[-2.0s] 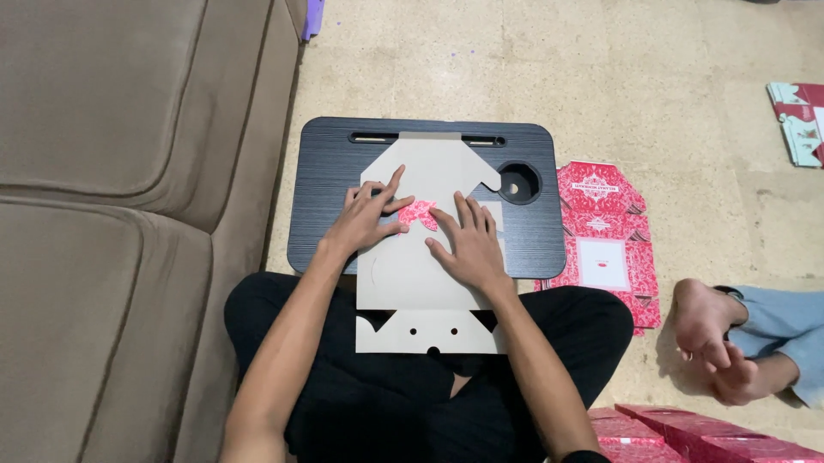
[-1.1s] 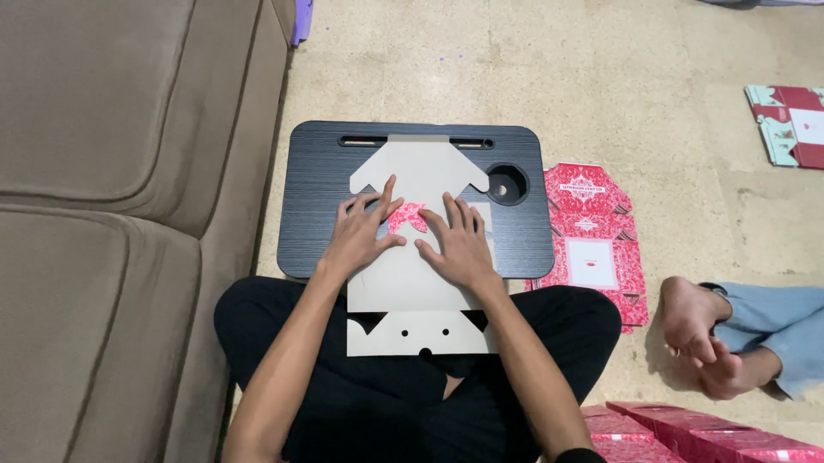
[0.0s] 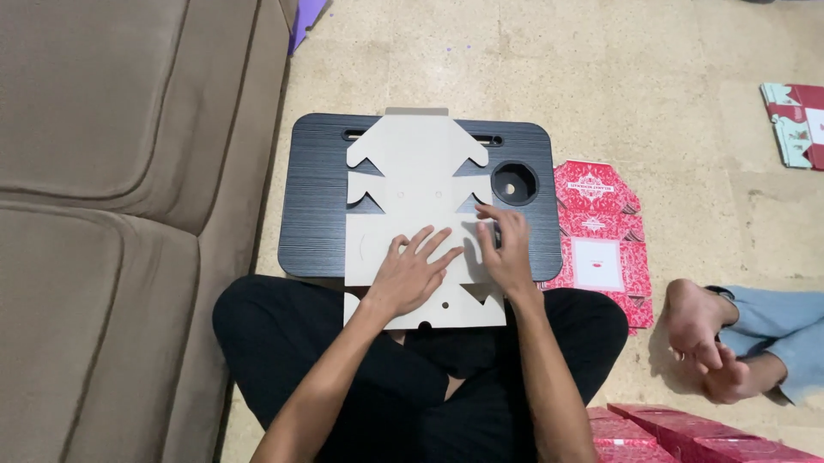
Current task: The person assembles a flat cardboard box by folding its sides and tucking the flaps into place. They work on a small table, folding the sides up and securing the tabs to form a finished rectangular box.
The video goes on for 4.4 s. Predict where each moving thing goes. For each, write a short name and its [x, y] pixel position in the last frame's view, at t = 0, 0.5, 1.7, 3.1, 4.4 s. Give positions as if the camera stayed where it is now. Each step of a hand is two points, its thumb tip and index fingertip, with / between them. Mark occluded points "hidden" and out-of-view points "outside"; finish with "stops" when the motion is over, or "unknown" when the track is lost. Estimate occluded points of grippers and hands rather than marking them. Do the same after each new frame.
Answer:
flat cardboard box blank, pink patterned outside and plain inside: [420, 216] [422, 208] [423, 201] stops
left hand: [445, 271]/[460, 255] [444, 260]/[464, 239] [434, 222]/[442, 206] [443, 232]/[454, 208] [446, 239]/[443, 199]
right hand: [478, 226]/[475, 211] [485, 255]/[497, 235] [459, 253]/[454, 229] [457, 238]/[480, 185] [434, 251]/[456, 217]

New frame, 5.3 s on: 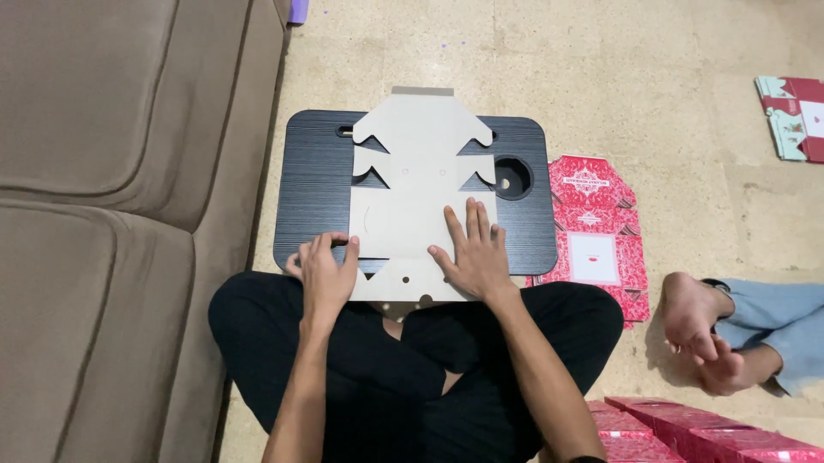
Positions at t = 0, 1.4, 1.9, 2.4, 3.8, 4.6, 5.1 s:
left hand: [356, 240]/[347, 243] [402, 230]/[406, 216] [402, 246]/[401, 205] [399, 267]/[401, 206] [397, 227]/[401, 206] [400, 261]/[401, 202] [418, 276]/[427, 239]
right hand: [428, 245]/[447, 210] [418, 246]/[423, 214] [417, 253]/[423, 213] [417, 253]/[421, 214] [414, 251]/[419, 215] [416, 251]/[420, 215] [435, 236]/[443, 208]

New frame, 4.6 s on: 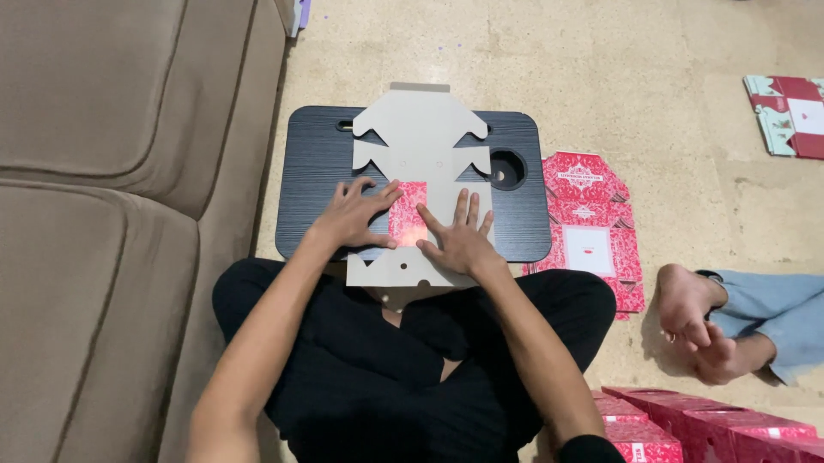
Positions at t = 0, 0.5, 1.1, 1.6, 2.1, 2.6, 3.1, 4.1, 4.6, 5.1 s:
left hand: [399, 249]/[400, 192] [416, 260]/[425, 225] [394, 292]/[413, 243] [394, 246]/[423, 220] [405, 239]/[416, 226] [406, 242]/[417, 221] [407, 240]/[420, 221] [411, 246]/[418, 223] [402, 248]/[413, 217] [403, 245]/[407, 206]
right hand: [415, 238]/[419, 204] [433, 224]/[441, 199] [437, 293]/[431, 228] [443, 225]/[444, 212] [436, 232]/[424, 213] [405, 254]/[409, 184] [429, 251]/[459, 185] [422, 252]/[444, 189] [462, 252]/[483, 207] [478, 242]/[489, 216]

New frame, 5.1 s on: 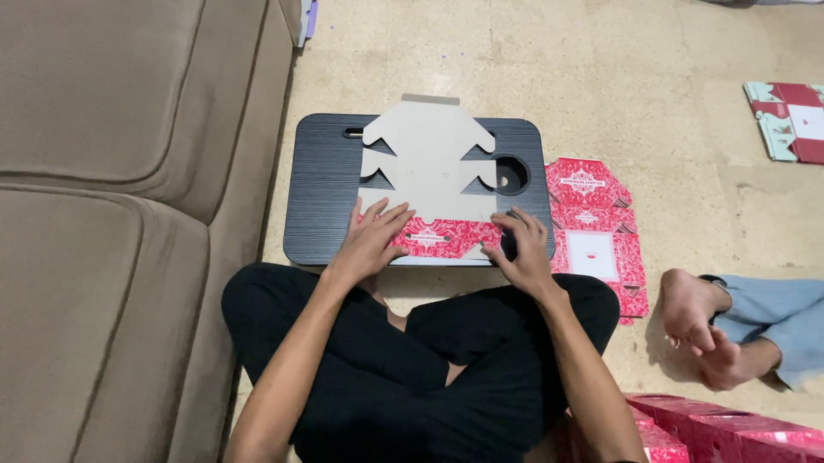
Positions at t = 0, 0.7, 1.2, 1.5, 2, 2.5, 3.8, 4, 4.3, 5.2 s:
flat cardboard box blank, pink patterned outside and plain inside: [429, 192] [464, 189] [462, 189] [472, 197] [468, 196] [462, 203] [453, 208] stops
left hand: [410, 252]/[414, 213] [378, 196]/[386, 192] [361, 193]/[387, 180] [371, 242]/[395, 213] [381, 264]/[372, 233] [375, 214]/[371, 223] [362, 232]/[372, 217] stops
right hand: [483, 248]/[494, 223] [423, 284]/[412, 266] [404, 253]/[400, 214] [399, 246]/[401, 208] [396, 248]/[397, 212] [388, 248]/[394, 216] [368, 236]/[389, 185] [369, 238]/[388, 186] [369, 239]/[388, 187] [377, 232]/[391, 185]

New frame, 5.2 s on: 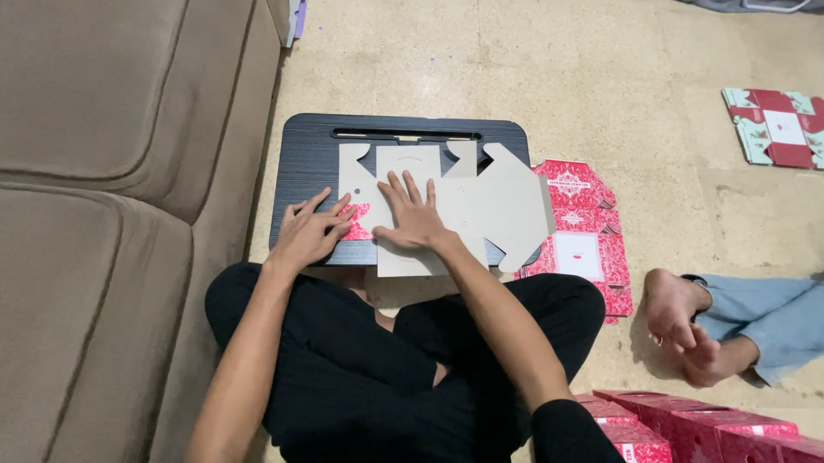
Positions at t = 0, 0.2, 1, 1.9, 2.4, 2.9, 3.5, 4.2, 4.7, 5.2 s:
left hand: [351, 229]/[356, 212] [360, 237]/[357, 211] [351, 238]/[355, 213] [350, 237]/[353, 216] [343, 228]/[354, 206] [339, 174]/[339, 156] [371, 158]/[362, 167] [360, 197]/[351, 177] stops
right hand: [364, 229]/[377, 183] [357, 233]/[376, 183] [358, 235]/[376, 184] [354, 235]/[375, 183] [368, 222]/[378, 186] [353, 236]/[376, 187] [353, 233]/[375, 180] [352, 216]/[359, 183] [362, 206]/[374, 179] [362, 203]/[363, 179]

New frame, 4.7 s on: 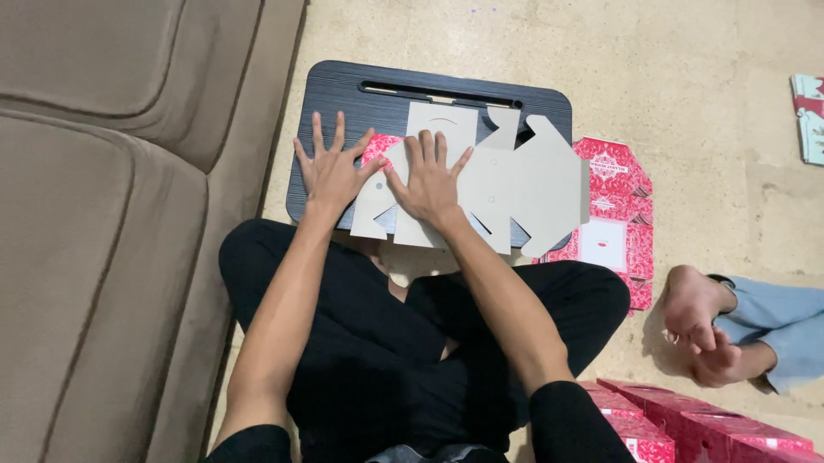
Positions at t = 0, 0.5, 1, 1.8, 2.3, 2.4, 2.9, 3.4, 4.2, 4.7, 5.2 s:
left hand: [385, 158]/[373, 133] [385, 159]/[373, 133] [381, 160]/[371, 131] [383, 162]/[371, 130] [386, 165]/[392, 148] [385, 165]/[388, 146] [384, 163]/[364, 136] [379, 161]/[380, 146] [390, 173]/[382, 175] [397, 175]/[393, 136] [433, 256]/[440, 217]
right hand: [388, 168]/[403, 139] [389, 165]/[391, 139] [404, 161]/[395, 139] [386, 168]/[388, 144] [399, 166]/[394, 145] [401, 167]/[394, 145] [402, 169]/[392, 145] [406, 170]/[394, 145] [409, 178]/[407, 146] [475, 251]/[479, 215] [496, 260]/[490, 217]

